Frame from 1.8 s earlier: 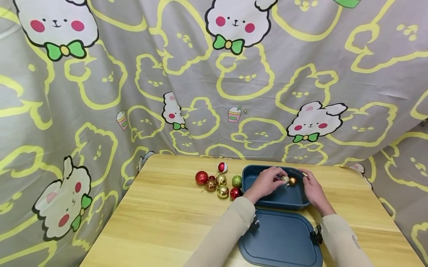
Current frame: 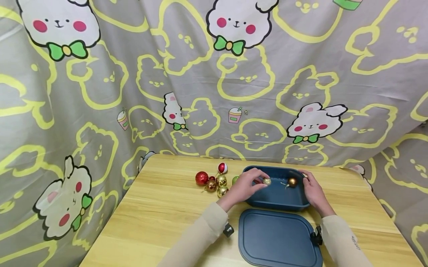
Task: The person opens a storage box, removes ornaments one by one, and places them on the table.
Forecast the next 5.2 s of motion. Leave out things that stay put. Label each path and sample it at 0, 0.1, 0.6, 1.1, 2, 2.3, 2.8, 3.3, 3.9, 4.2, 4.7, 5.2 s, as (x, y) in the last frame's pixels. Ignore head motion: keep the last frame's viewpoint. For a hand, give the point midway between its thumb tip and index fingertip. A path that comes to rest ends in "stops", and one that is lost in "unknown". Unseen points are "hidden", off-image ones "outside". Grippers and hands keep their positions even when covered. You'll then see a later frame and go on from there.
small pale gold glitter ornament: (267, 181) (265, 181) (255, 179) (242, 180) (213, 182) (208, 183) (203, 185) (200, 188) stops
left hand: (269, 184) (268, 183) (258, 181) (243, 182) (214, 185) (209, 185) (204, 187) (201, 189) stops

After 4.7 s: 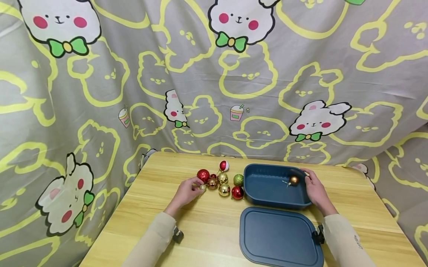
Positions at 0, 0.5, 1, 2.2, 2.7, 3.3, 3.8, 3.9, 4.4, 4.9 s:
copper ball ornament: (294, 180) (294, 180) (294, 180) (294, 180) (294, 180) (294, 180) (296, 184) (296, 186) (297, 191) (295, 186)
left hand: (203, 189) (202, 189) (200, 185) (255, 176) (279, 178) (298, 183) (300, 188) (300, 189) (300, 192) (301, 188)

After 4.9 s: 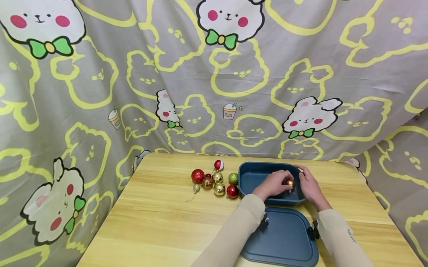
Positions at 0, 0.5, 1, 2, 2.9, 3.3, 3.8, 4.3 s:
copper ball ornament: (290, 183) (288, 181) (289, 180) (287, 177) (278, 173) (269, 174) (258, 173) (247, 172)
left hand: (295, 185) (293, 184) (293, 183) (290, 180) (281, 176) (271, 176) (262, 175) (250, 174)

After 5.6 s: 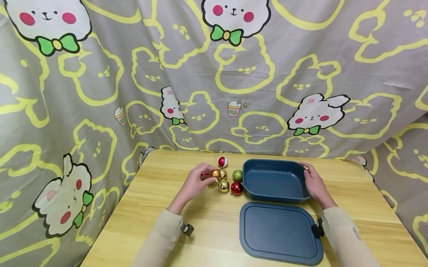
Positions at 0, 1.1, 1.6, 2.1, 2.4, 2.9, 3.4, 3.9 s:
copper ball ornament: (216, 174) (194, 178) (191, 181) (191, 184) stops
left hand: (216, 176) (194, 180) (192, 184) (192, 186) (192, 186) (194, 184) (194, 184) (188, 178)

